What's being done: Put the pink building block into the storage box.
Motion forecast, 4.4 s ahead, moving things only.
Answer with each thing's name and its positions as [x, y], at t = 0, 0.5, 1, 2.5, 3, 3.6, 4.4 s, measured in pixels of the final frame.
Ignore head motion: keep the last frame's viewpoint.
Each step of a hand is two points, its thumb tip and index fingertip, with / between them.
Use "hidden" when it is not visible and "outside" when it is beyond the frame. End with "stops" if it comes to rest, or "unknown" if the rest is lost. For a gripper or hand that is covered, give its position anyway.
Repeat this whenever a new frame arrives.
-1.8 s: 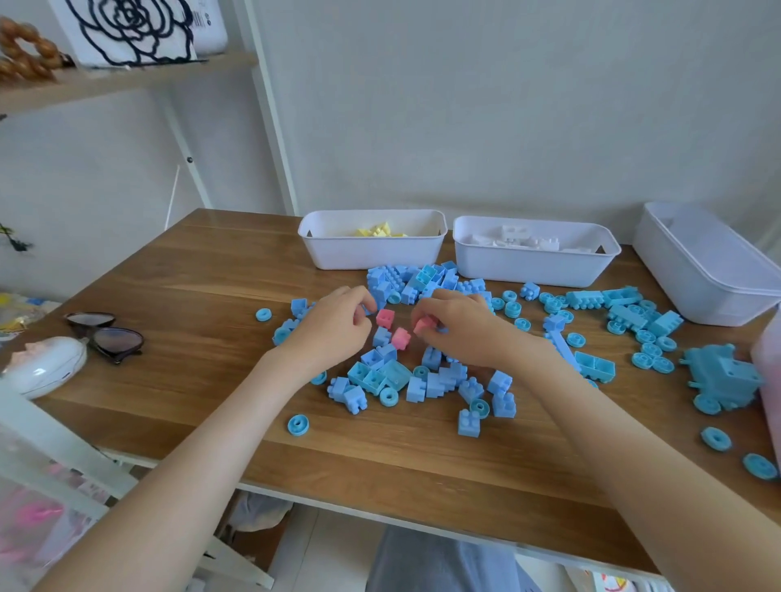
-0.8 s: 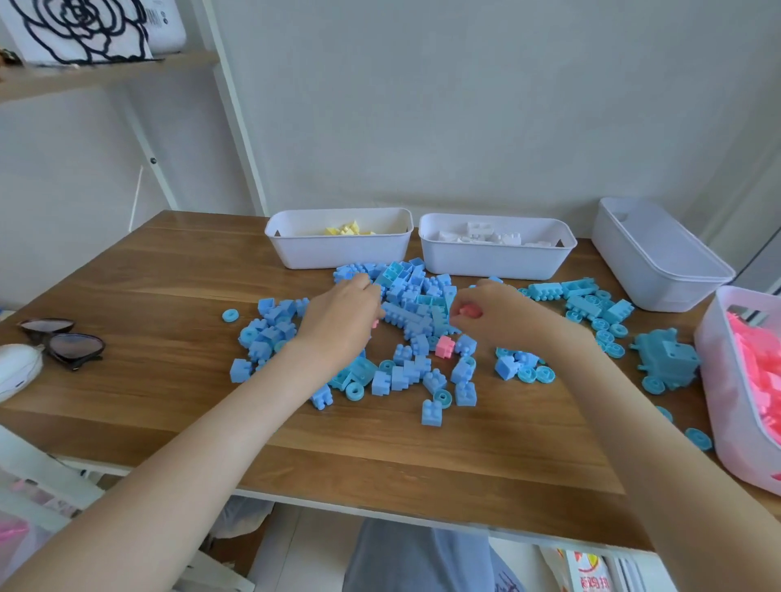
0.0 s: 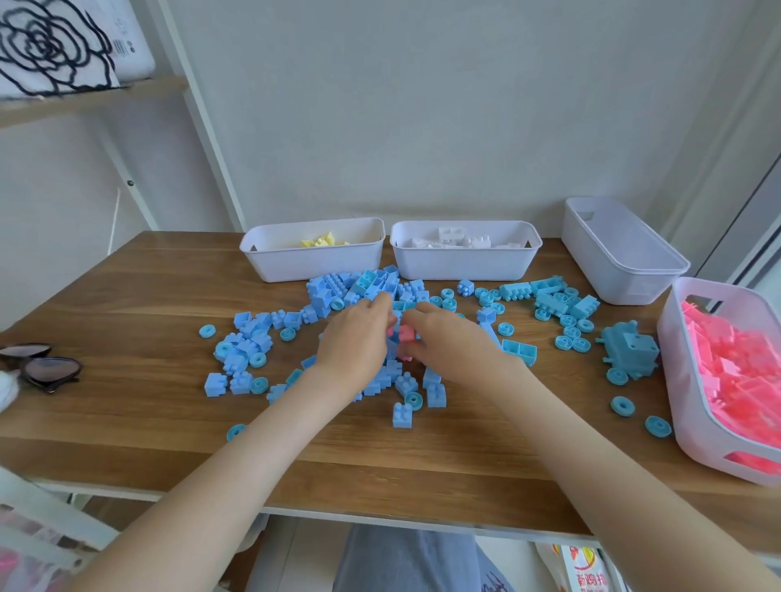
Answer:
white box of pink blocks: [726, 376] [726, 376] [726, 376] [724, 381] [733, 368] [697, 350] [499, 263]
small pink block: [390, 331] [501, 324] [640, 316] hidden hidden hidden hidden
small pink block: [406, 333] [428, 320] [727, 280] hidden hidden hidden hidden
left hand: [385, 311]/[384, 316] [422, 297]/[421, 304] [637, 294]/[632, 310] [697, 358]/[681, 375] [708, 346]/[693, 370] [676, 324]/[661, 350] [470, 266]/[473, 280]
right hand: [398, 339]/[406, 331] [428, 320]/[430, 316] [694, 288]/[705, 288] [775, 372]/[779, 378] outside [760, 306]/[698, 274] [561, 247]/[546, 238]

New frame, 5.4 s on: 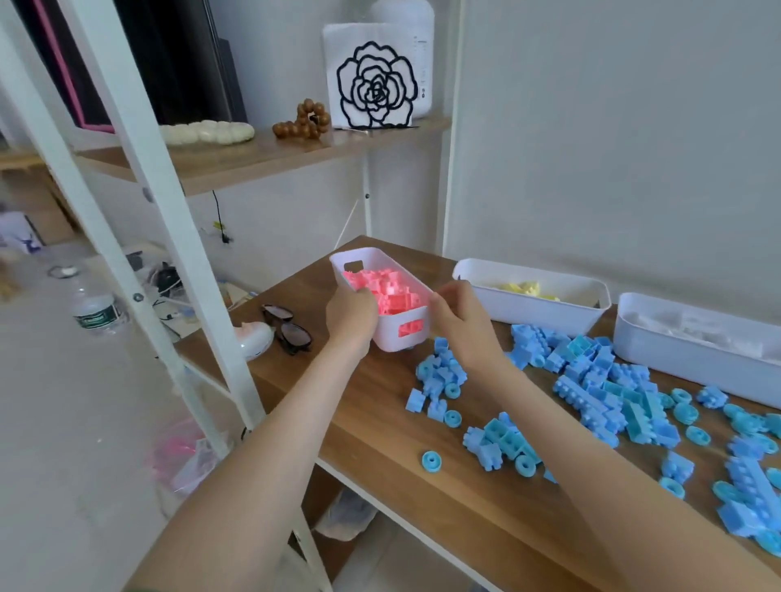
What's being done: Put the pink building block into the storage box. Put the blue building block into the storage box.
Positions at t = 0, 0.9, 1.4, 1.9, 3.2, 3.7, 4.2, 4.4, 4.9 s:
white box of pink blocks: [384, 297] [401, 289] stops
left hand: [358, 287]/[372, 294] [478, 296]/[474, 294] [761, 365]/[742, 366] outside outside outside outside outside outside
right hand: [433, 288]/[432, 293] [477, 317]/[467, 277] [763, 369]/[738, 336] outside outside outside outside outside outside

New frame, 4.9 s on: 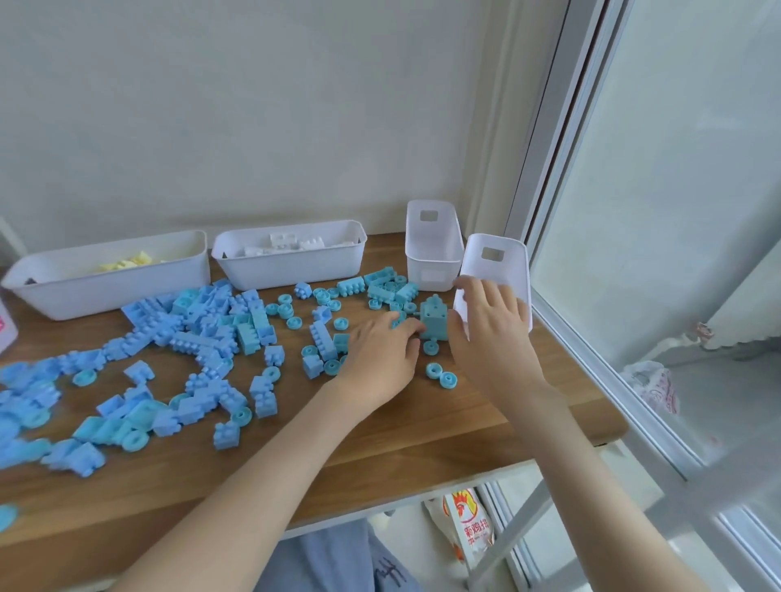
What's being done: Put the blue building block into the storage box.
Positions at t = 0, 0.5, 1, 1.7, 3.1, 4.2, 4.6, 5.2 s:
white storage box for blue blocks: [494, 275] [489, 302] stops
bunch of blue blocks: hidden hidden [271, 407] [271, 407] [238, 388] [474, 312] stops
bunch of blue blocks: hidden hidden [291, 374] [291, 374] [249, 397] [494, 264] hidden hidden
left hand: [416, 334]/[423, 320] [346, 341]/[351, 310] [235, 355]/[251, 333] [265, 416]/[212, 392] [248, 390]/[228, 383] [492, 291]/[490, 274] [350, 295]/[400, 254] [109, 406]/[186, 368]
right hand: [456, 308]/[456, 284] [415, 321]/[412, 315] [322, 352]/[304, 302] [295, 383]/[275, 338] [260, 387]/[258, 377] [508, 276]/[484, 235] [460, 258]/[428, 225] [294, 338]/[297, 319]

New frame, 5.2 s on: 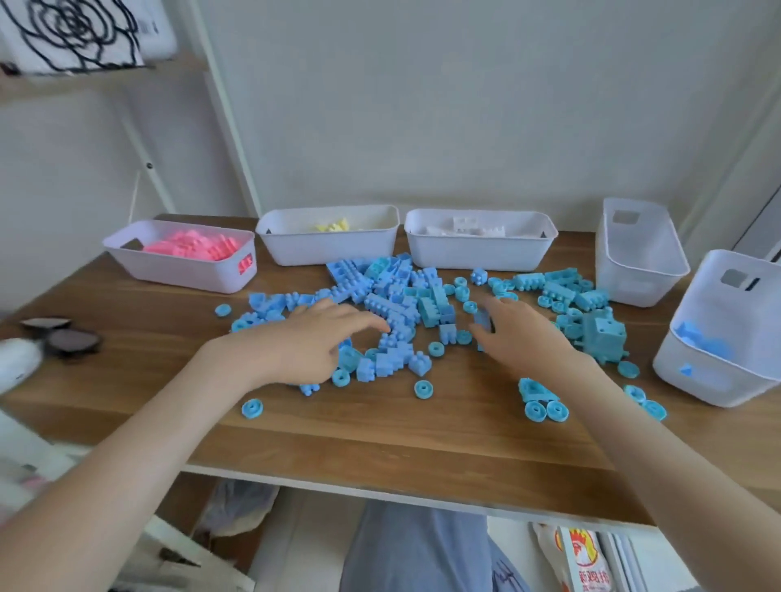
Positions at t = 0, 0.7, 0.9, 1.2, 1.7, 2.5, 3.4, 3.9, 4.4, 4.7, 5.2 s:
bunch of blue blocks: [388, 360] [404, 356] [405, 352] [406, 350] [404, 345] [432, 309] [599, 310] [696, 311] [718, 341] hidden hidden
bunch of blue blocks: hidden hidden [426, 362] [434, 358] [428, 352] [467, 294] [755, 348] [755, 348] hidden hidden hidden
left hand: [331, 344]/[389, 327] [421, 367]/[399, 327] [421, 356]/[412, 323] [418, 354]/[412, 322] [414, 353]/[405, 315] [447, 316]/[433, 287] [740, 284]/[707, 276] [730, 247]/[700, 290] [647, 271]/[637, 280] [481, 260]/[480, 268] [329, 291]/[335, 290]
right hand: [475, 322]/[476, 304] [434, 319]/[413, 291] [424, 333]/[407, 307] [434, 333]/[412, 308] [416, 352]/[410, 331] [443, 294]/[454, 291] [705, 313]/[708, 270] [752, 277]/[733, 260] [723, 291]/[708, 276] [605, 279]/[594, 255] [459, 297]/[454, 265]

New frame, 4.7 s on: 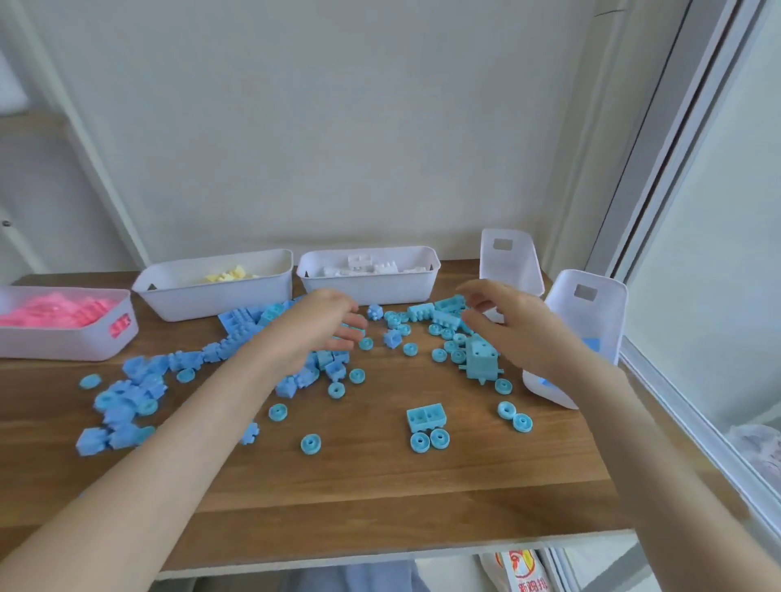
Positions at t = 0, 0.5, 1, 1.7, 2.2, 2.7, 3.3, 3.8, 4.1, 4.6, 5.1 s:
bunch of blue blocks: [107, 436] [107, 436] [107, 436] [131, 425] [151, 391] [293, 323] [562, 320] [539, 350] hidden hidden hidden
bunch of blue blocks: hidden [171, 448] [171, 448] [177, 436] [203, 388] [316, 318] [577, 359] hidden hidden hidden hidden
bunch of blue blocks: hidden hidden hidden hidden hidden hidden hidden hidden hidden [262, 413] [248, 396]
left hand: [356, 301]/[361, 308] [201, 350]/[210, 348] [126, 424]/[113, 385] [147, 418]/[144, 403] [156, 390]/[160, 374] [307, 318]/[311, 307] [571, 305]/[575, 298] [521, 304]/[531, 303] [364, 343]/[374, 341] [144, 378]/[162, 366] [144, 393]/[122, 384]
right hand: [463, 309]/[455, 287] [344, 338]/[341, 306] [192, 415]/[167, 382] [186, 430]/[151, 426] [198, 393]/[192, 375] [306, 333]/[297, 323] [583, 326]/[579, 305] [557, 312]/[525, 302] [410, 350]/[387, 338] [260, 426]/[222, 401] [249, 404]/[217, 403]

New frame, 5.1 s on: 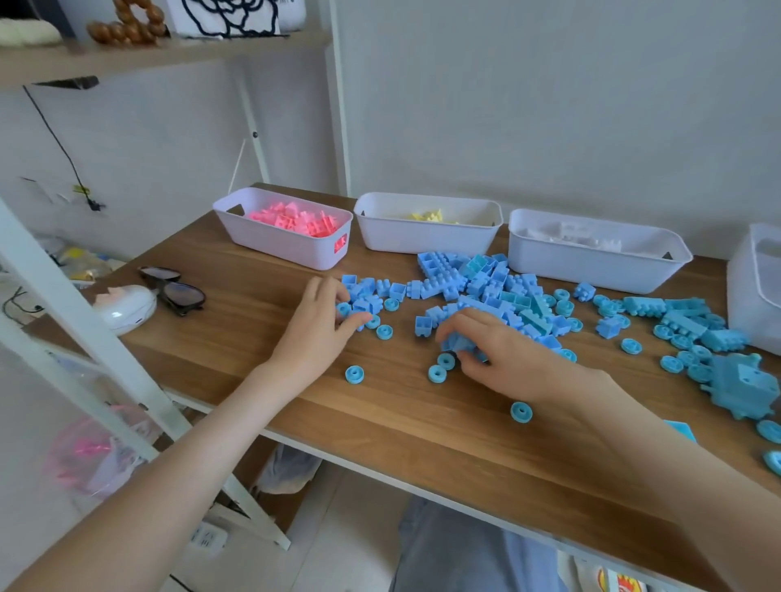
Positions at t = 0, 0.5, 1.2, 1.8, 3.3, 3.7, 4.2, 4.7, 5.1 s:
bunch of blue blocks: [348, 310] [361, 316] [442, 298] outside hidden hidden hidden hidden hidden
bunch of blue blocks: [461, 343] [454, 334] [499, 303] outside hidden hidden hidden hidden hidden
small blue block: hidden hidden hidden hidden [539, 343] [516, 352] [535, 344] [751, 331] outside
small blue block: hidden hidden hidden hidden hidden hidden [585, 336] outside hidden
left hand: [365, 311]/[347, 297] [370, 325]/[363, 310] [461, 290]/[438, 291] outside [544, 357]/[553, 323] [533, 353]/[530, 314] [545, 341]/[548, 311] outside/[777, 326] outside
right hand: [459, 351]/[433, 341] [467, 332]/[430, 306] [495, 301]/[485, 287] outside [552, 355]/[553, 342] [553, 332]/[529, 311] [572, 336]/[561, 325] outside outside

